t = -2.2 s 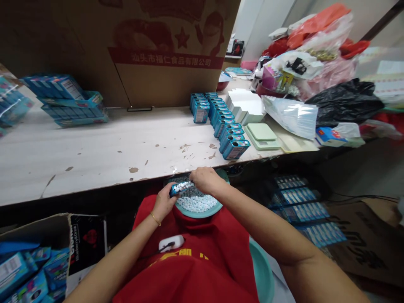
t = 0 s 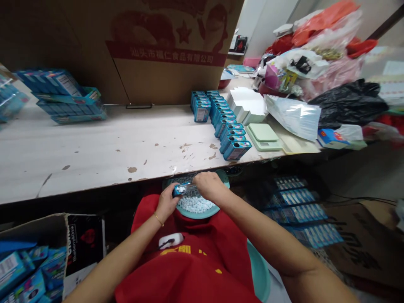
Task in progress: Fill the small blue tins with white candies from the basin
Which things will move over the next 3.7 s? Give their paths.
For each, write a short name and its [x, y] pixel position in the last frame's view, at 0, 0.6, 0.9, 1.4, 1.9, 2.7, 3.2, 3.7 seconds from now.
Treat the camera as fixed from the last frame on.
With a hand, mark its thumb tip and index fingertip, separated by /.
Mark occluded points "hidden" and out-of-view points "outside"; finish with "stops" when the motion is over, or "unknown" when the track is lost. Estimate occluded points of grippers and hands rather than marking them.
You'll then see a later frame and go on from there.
narrow metal scoop: [189, 183] [204, 194] [201, 199] [205, 199] [196, 205] [193, 198] hidden hidden
small blue tin: [179, 190] [174, 187] [168, 152] stops
small blue tin: hidden hidden hidden hidden hidden [113, 243] [133, 262] [149, 212]
left hand: [181, 196]/[181, 185] [173, 193]/[171, 181] [169, 155]/[164, 145] [34, 240]/[14, 231] unknown
right hand: [199, 182]/[196, 183] [217, 194]/[213, 196] [212, 199]/[206, 200] [214, 202]/[211, 200] [204, 206]/[202, 206] [203, 202]/[198, 200] unknown

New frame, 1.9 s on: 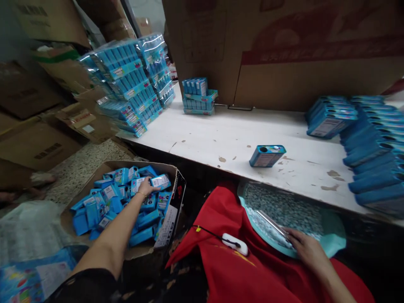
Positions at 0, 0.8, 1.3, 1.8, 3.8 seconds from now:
narrow metal scoop: [273, 225] [272, 215] hidden hidden [275, 210]
small blue tin: hidden [205, 201] [207, 225] [232, 197] [254, 196]
right hand: [287, 234]/[280, 231] [287, 228]/[278, 222] unknown

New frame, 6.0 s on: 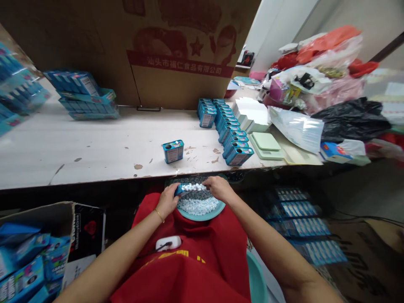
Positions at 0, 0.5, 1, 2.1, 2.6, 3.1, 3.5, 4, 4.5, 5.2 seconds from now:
narrow metal scoop: [194, 187] [199, 184] hidden [186, 185] [200, 186] [198, 182] [212, 178] [214, 188] [218, 189] [198, 204]
small blue tin: [173, 151] [173, 151] [173, 151] [173, 151] [173, 151] [173, 151] [173, 151] [181, 140] [214, 122] [214, 122]
small blue tin: [179, 190] [180, 190] [174, 191] [176, 191] [176, 192] [172, 191] [176, 165] [182, 150] [215, 128] [215, 128]
left hand: [178, 195]/[181, 184] [177, 195]/[177, 185] [172, 195]/[170, 186] [175, 196]/[177, 185] [173, 198]/[172, 188] [172, 197]/[167, 188] [176, 171]/[172, 161] [185, 155]/[175, 137] [206, 133]/[195, 121] outside

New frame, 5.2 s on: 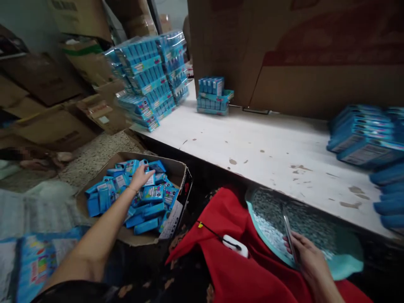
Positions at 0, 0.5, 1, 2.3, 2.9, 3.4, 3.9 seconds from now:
narrow metal scoop: [288, 234] [284, 231] [284, 226] [289, 220] [310, 219] [320, 224] hidden
small blue tin: hidden [159, 183] [207, 187] [244, 194] [283, 208] [278, 204] [265, 195]
left hand: [155, 171]/[150, 166] [161, 187]/[160, 174] [204, 184]/[208, 180] [245, 202]/[244, 190] [280, 213]/[290, 206] [273, 209]/[278, 199] [267, 201]/[264, 190]
right hand: [288, 237]/[289, 233] [283, 238]/[287, 234] [287, 235]/[286, 231] [291, 223]/[283, 217] [346, 237]/[323, 226] [362, 248]/[338, 239] unknown

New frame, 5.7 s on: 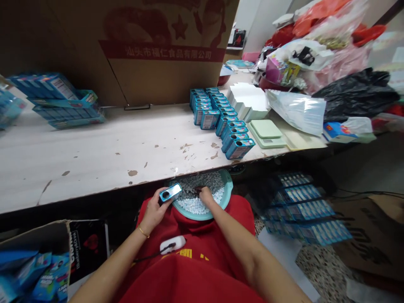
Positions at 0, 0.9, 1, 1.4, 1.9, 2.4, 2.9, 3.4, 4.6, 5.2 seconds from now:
narrow metal scoop: [198, 190] [191, 188] [189, 188] [203, 188] [196, 193] [202, 184] [189, 186] [203, 195] [190, 188] [189, 136]
small blue tin: [170, 194] [181, 191] [180, 190] [177, 192] [170, 193] [181, 189] [181, 189] [175, 194] [176, 194] [196, 143]
left hand: [172, 200]/[169, 190] [179, 199]/[180, 187] [179, 199]/[179, 187] [177, 198]/[176, 188] [172, 196]/[170, 187] [178, 197]/[178, 186] [178, 197]/[180, 185] [172, 202]/[172, 191] [175, 201]/[176, 189] [121, 190]/[113, 180]
right hand: [200, 192]/[195, 190] [202, 186]/[199, 187] [201, 186]/[199, 187] [220, 188]/[211, 187] [199, 194]/[194, 191] [216, 187]/[205, 186] [199, 184]/[196, 185] [214, 194]/[209, 195] [201, 187]/[198, 186] [196, 146]/[194, 140]

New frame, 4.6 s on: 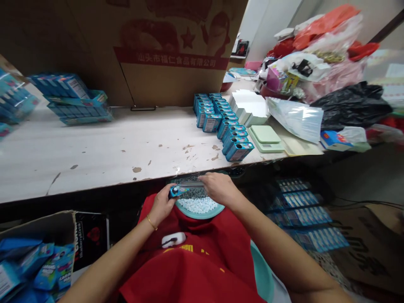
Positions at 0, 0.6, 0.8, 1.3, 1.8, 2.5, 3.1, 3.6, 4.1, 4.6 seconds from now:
narrow metal scoop: [192, 184] [192, 137] [197, 136] [206, 174] [201, 194] [198, 187] [207, 185] [199, 186] [196, 187] [208, 185]
small blue tin: [177, 192] [198, 144] stops
small blue tin: hidden hidden hidden outside [142, 244] [152, 215] [181, 187] stops
left hand: [177, 197]/[178, 186] [129, 182]/[121, 172] [46, 236]/[27, 235] outside [134, 230]/[138, 224] [149, 220]/[149, 208] [181, 193]/[179, 183] [186, 196]/[187, 185] [185, 196]/[186, 186] [181, 195]/[180, 185]
right hand: [202, 184]/[200, 183] [199, 146]/[198, 140] [200, 142]/[201, 139] [205, 185]/[205, 177] [209, 199]/[205, 196] [200, 192]/[195, 189] [217, 191]/[210, 189] [213, 185]/[206, 187] [211, 184]/[206, 184] [224, 186]/[217, 187]

